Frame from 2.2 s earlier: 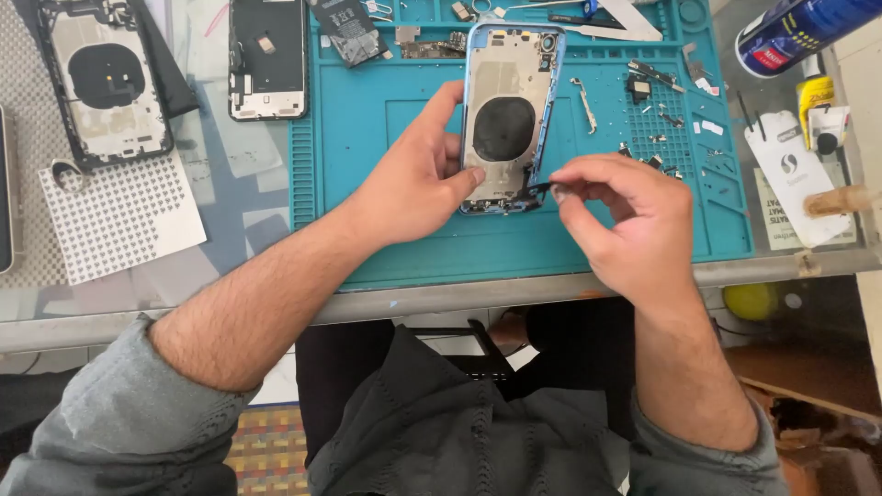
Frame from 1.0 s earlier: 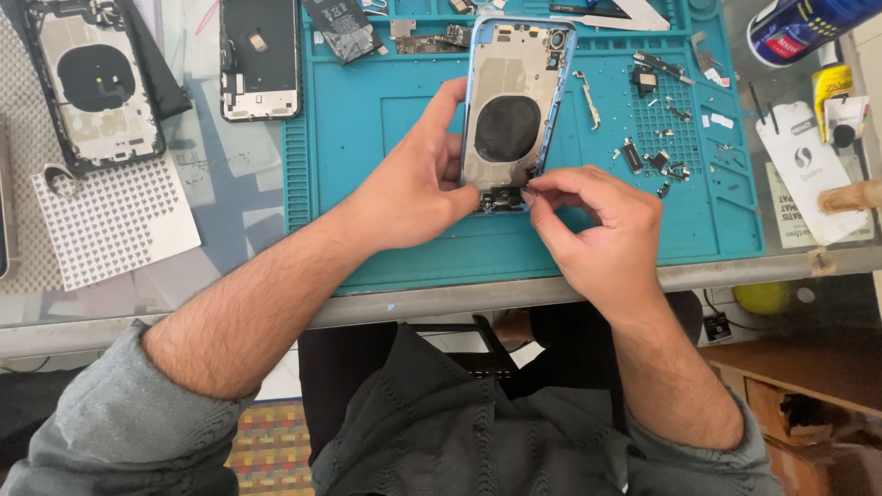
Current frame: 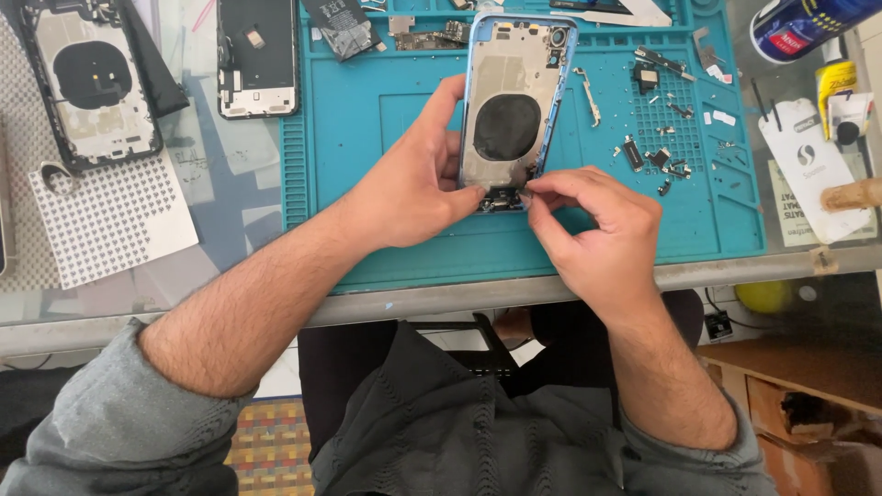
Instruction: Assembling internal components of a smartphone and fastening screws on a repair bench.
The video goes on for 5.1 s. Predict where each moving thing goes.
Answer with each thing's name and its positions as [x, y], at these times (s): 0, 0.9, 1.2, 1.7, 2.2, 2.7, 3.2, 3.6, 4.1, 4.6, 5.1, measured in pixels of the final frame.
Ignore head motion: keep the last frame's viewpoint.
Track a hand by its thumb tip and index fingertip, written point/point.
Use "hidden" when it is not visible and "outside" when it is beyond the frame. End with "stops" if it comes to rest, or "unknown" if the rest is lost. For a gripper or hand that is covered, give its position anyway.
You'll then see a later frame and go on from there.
blue phone back housing: [513, 113] [512, 114] [512, 113] [514, 114] [515, 114] [516, 115] [521, 116] [525, 121] [526, 125] [506, 116] [497, 112]
left hand: [484, 191]/[496, 88] [482, 191]/[500, 91] [488, 195]/[496, 86] [490, 197]/[491, 81] [489, 197]/[497, 84] [488, 196]/[496, 85] [496, 203]/[491, 85] [491, 208]/[495, 89] [493, 209]/[486, 82] [495, 208]/[486, 88] [490, 206]/[481, 78]
right hand: [536, 193]/[530, 188] [529, 192]/[528, 188] [532, 190]/[529, 189] [526, 191]/[528, 186] [501, 217]/[507, 202] [499, 213]/[514, 222] [509, 210]/[519, 220] [534, 214]/[512, 215] [576, 207]/[569, 186] [691, 104]/[696, 69] outside

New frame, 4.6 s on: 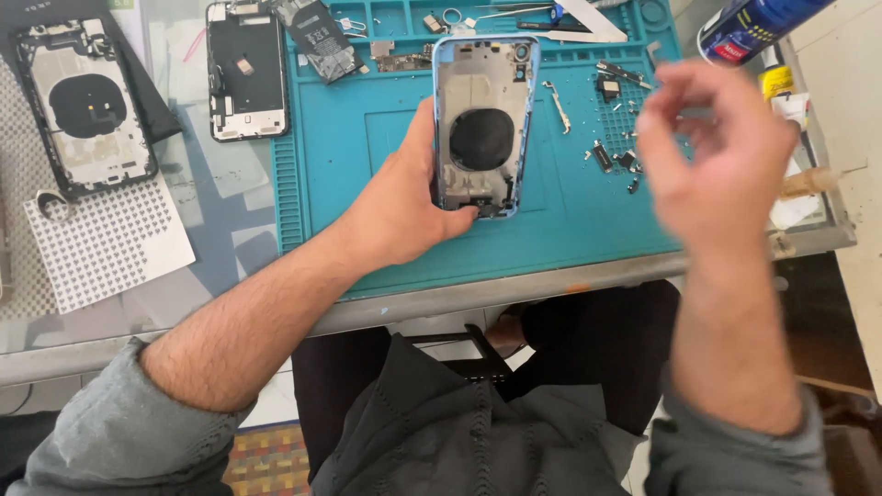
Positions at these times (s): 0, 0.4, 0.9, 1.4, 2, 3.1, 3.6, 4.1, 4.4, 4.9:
silver precision screwdriver with blue cap: [524, 12] [520, 13] [556, 28] [625, 57] [590, 151] [694, 158] [693, 159] [637, 161] [627, 165] [630, 171]
left hand: [478, 212]/[462, 104] [473, 210]/[457, 95] [472, 210]/[456, 92] [470, 215]/[455, 93] [478, 213]/[463, 102] [477, 216]/[463, 125] stops
right hand: [645, 110]/[646, 79] [573, 12]/outside unknown

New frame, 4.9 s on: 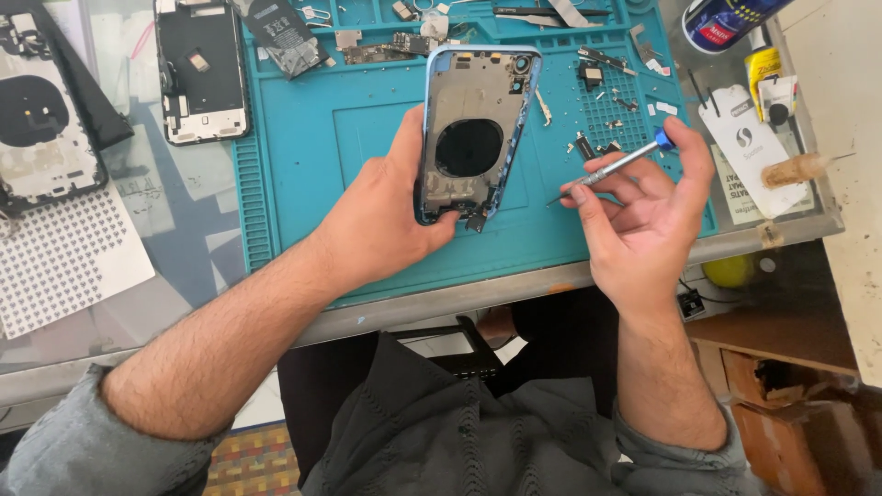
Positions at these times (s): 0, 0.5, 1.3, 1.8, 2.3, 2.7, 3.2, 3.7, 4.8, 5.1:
silver precision screwdriver with blue cap: [615, 167] [615, 186] [623, 184] [616, 168] [644, 164] [551, 166] [554, 149] [638, 147] [608, 177] [613, 183]
right hand: [580, 187]/[664, 128] [580, 204]/[666, 150] [587, 200]/[689, 141] [590, 182]/[597, 161] [598, 189]/[609, 177] [484, 208]/[537, 191] [477, 197]/[553, 181] [637, 168]/[609, 160] [578, 188]/[594, 169] [583, 193]/[600, 176]

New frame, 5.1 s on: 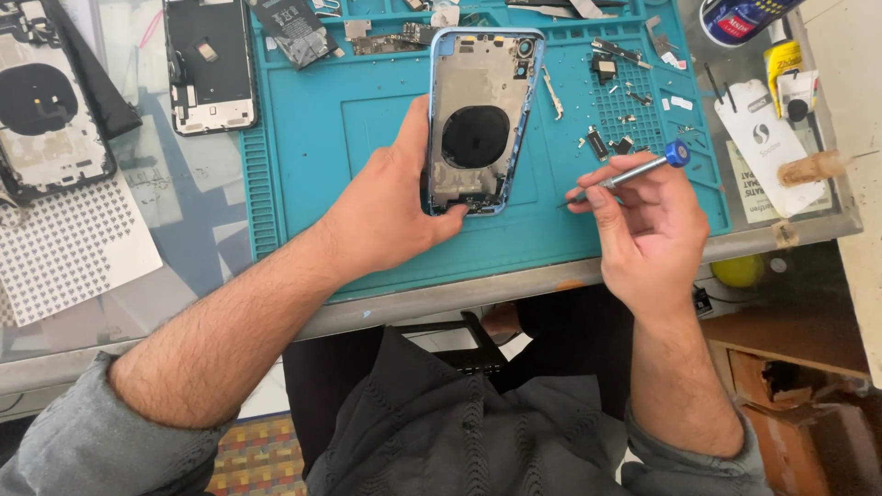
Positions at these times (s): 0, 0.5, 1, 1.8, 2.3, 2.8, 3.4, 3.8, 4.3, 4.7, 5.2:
blue phone back housing: [480, 123] [481, 122] [481, 122] [481, 122] [482, 122] [482, 121] [484, 123] [488, 127] [490, 129] [499, 134] [499, 135]
silver precision screwdriver with blue cap: [624, 176] [629, 184] [628, 183] [627, 172] [629, 174] [627, 175] [583, 185] [555, 186] [531, 191] [526, 189] [521, 188]
right hand: [593, 186]/[611, 169] [597, 193]/[614, 178] [599, 191]/[616, 176] [592, 177]/[616, 169] [595, 180]/[618, 171] [595, 182]/[618, 170] [551, 198]/[585, 148] [527, 203]/[624, 141] [510, 209]/[567, 160] [505, 208]/[555, 163] [501, 204]/[555, 157]

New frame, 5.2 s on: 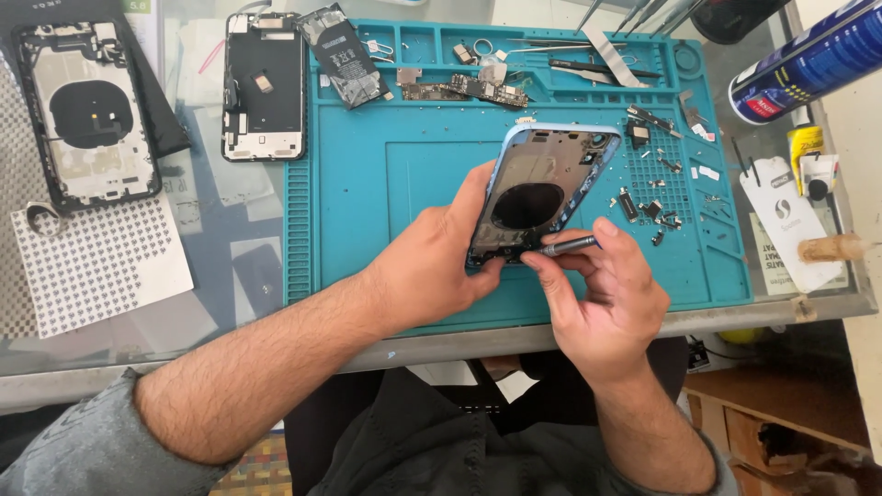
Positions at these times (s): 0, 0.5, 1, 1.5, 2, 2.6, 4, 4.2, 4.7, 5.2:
silver precision screwdriver with blue cap: [558, 248] [556, 247] [545, 235] [546, 231] [555, 225] [544, 232] [540, 235] [539, 235] [542, 235] [555, 237]
right hand: [534, 260]/[598, 225] [533, 259]/[590, 225] [539, 247]/[567, 207] [551, 236]/[563, 204] [550, 228]/[583, 196] [550, 224]/[569, 192] [554, 225]/[562, 193] [547, 223]/[560, 196] [551, 221]/[567, 195] [564, 225]/[584, 199]

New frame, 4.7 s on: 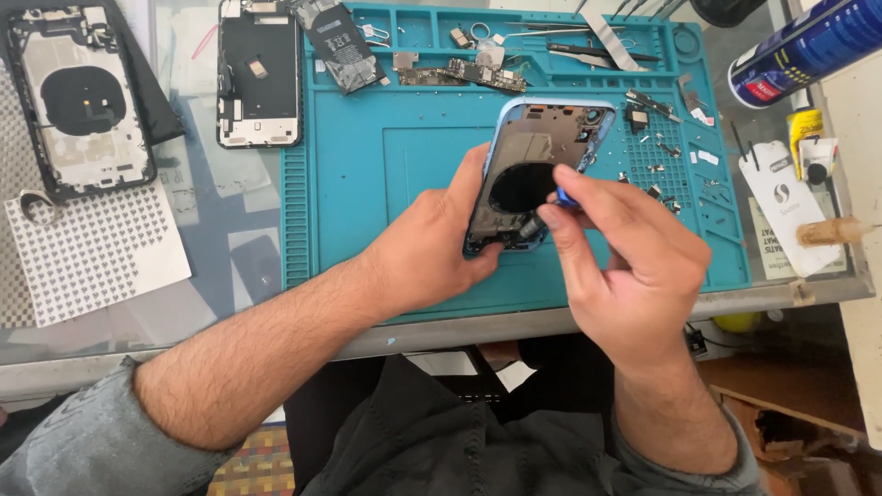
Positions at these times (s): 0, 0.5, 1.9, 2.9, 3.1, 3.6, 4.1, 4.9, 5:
blue phone back housing: [535, 174] [534, 175] [480, 114] [474, 107] [472, 107] [473, 107] [476, 111] [498, 122] [502, 127]
black charging port flex cable: [511, 240] [512, 240] [511, 214] [514, 207] [512, 206] [512, 205] [511, 203] [502, 210] [500, 211]
silver precision screwdriver with blue cap: [540, 218] [554, 220] [625, 237] [601, 230] [601, 230] [601, 227] [601, 227] [627, 207] [616, 207]
left hand: [498, 250]/[499, 151] [497, 250]/[499, 154] [497, 225]/[439, 99] [499, 222]/[461, 107] [500, 223]/[461, 101] [501, 223]/[462, 100] [494, 207]/[464, 77] [489, 211]/[465, 97] [488, 212]/[475, 109]
right hand: [549, 203]/[565, 176] [562, 207]/[582, 180] [663, 227]/[697, 192] [580, 240]/[653, 186] [579, 240]/[655, 187] [571, 241]/[652, 184] [571, 241]/[652, 183] [592, 219]/[705, 169] [584, 221]/[692, 164]

